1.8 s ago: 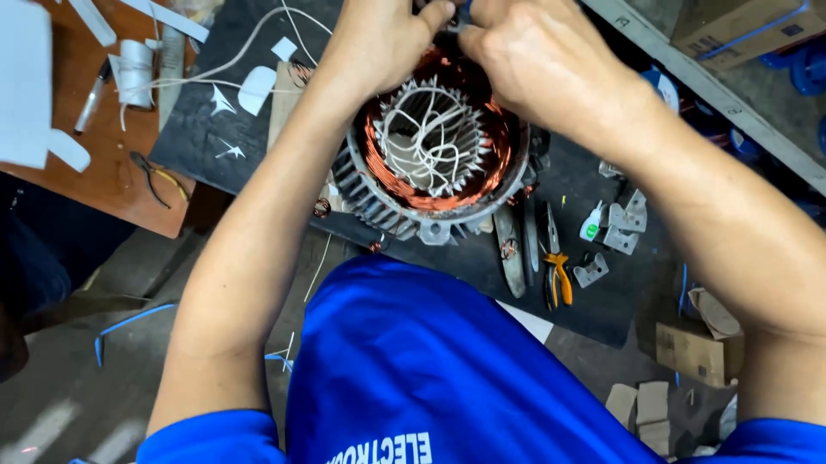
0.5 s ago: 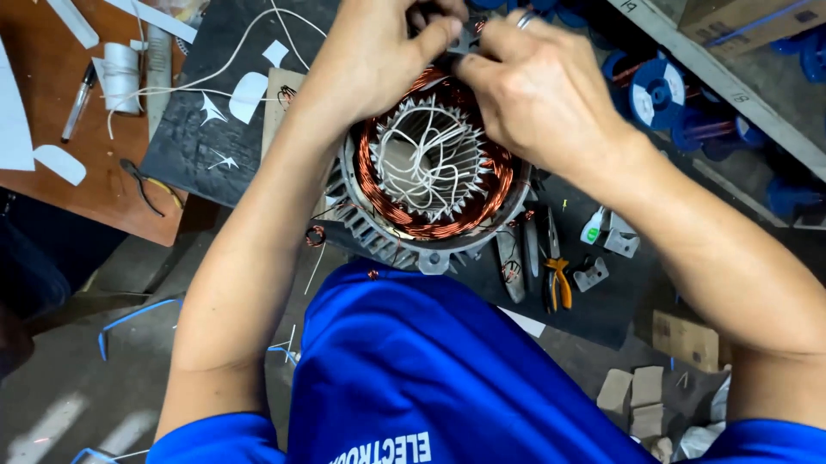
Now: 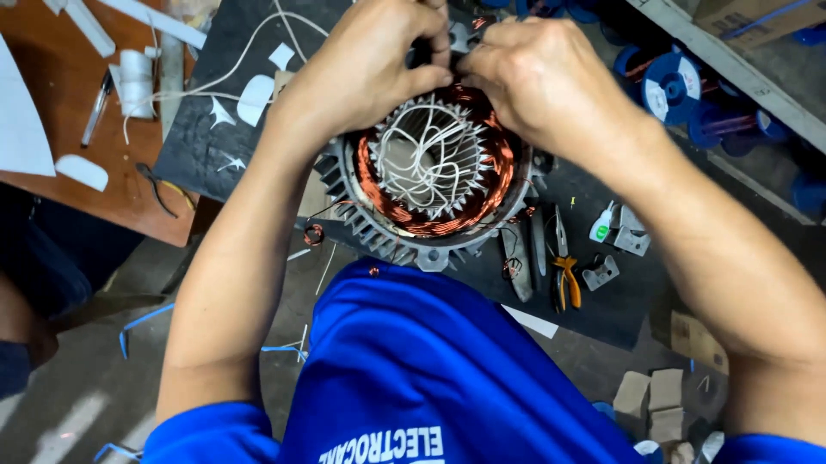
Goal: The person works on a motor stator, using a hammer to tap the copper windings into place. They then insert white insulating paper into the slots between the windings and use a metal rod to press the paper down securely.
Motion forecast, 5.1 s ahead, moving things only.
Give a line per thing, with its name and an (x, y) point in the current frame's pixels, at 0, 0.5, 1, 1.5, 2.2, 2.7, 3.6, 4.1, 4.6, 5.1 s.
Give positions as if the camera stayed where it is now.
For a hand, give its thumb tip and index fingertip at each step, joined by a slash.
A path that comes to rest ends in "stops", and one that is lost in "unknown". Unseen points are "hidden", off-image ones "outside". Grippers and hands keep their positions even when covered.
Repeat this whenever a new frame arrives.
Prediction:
left hand: (453, 82)/(437, 69) (449, 72)/(430, 69) (454, 60)/(438, 68) (449, 64)/(446, 57) (434, 77)/(425, 58) (417, 59)/(428, 50) (440, 71)/(427, 66) (443, 64)/(428, 58) (447, 70)/(436, 52) (441, 68)/(428, 64)
right hand: (484, 60)/(475, 69) (485, 63)/(493, 71) (504, 69)/(493, 71) (503, 75)/(500, 83) unknown

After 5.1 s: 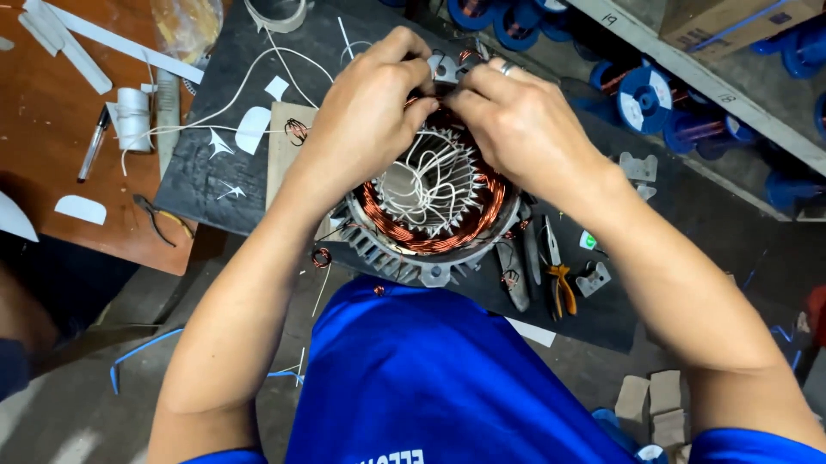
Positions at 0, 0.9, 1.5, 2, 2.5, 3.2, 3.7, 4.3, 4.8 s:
left hand: (436, 102)/(423, 99) (445, 112)/(423, 106) (435, 102)/(424, 98) (439, 104)/(426, 95) (425, 99)/(425, 83) (426, 114)/(411, 97) (415, 108)/(398, 104) (396, 110)/(378, 112) (408, 106)/(395, 110)
right hand: (463, 109)/(449, 100) (467, 109)/(467, 98) (498, 113)/(462, 94) (460, 129)/(467, 104) (460, 125)/(471, 111) (450, 120)/(433, 105) (448, 127)/(436, 106) (425, 115)/(410, 90) (409, 98)/(434, 96)

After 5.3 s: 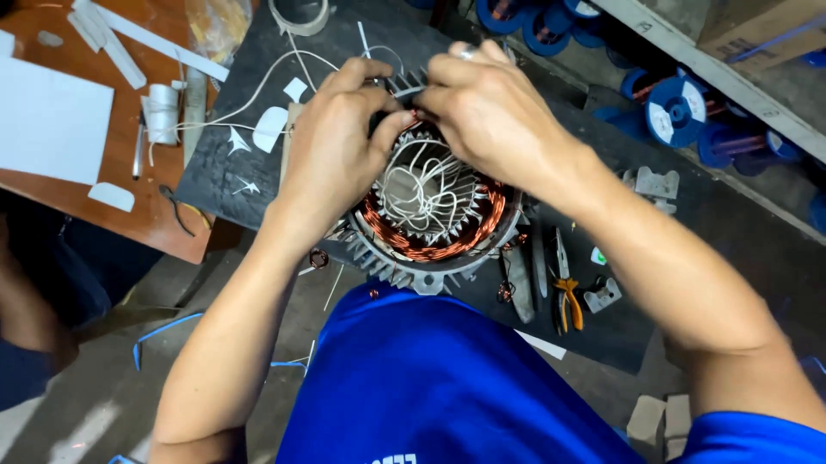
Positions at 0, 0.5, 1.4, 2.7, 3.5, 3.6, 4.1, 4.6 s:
left hand: (406, 111)/(396, 118) (418, 109)/(376, 60) (412, 111)/(391, 65) (400, 117)/(393, 112) (402, 112)/(371, 72) stops
right hand: (443, 112)/(451, 128) (418, 116)/(433, 112) (437, 123)/(416, 105) (409, 106)/(427, 110) (435, 114)/(412, 113) (437, 121)/(408, 115) (433, 115)/(423, 127) (428, 123)/(425, 132)

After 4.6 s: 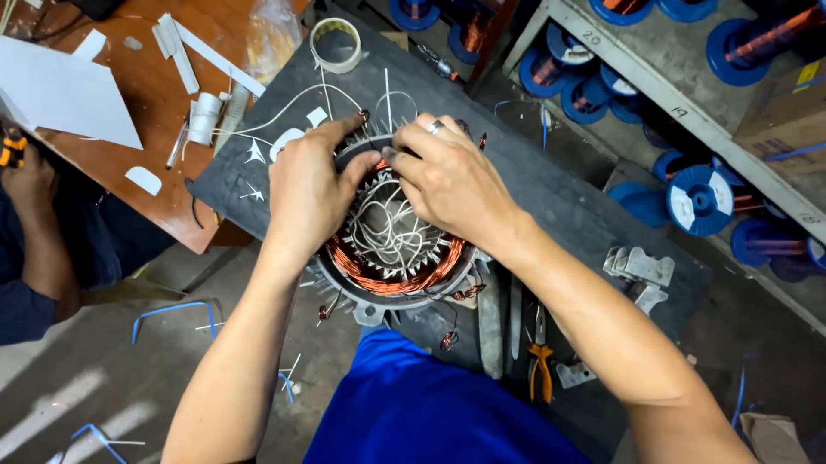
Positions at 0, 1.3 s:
left hand: (375, 152)/(361, 121) (358, 151)/(353, 122)
right hand: (404, 167)/(403, 175) (538, 301)/(533, 290)

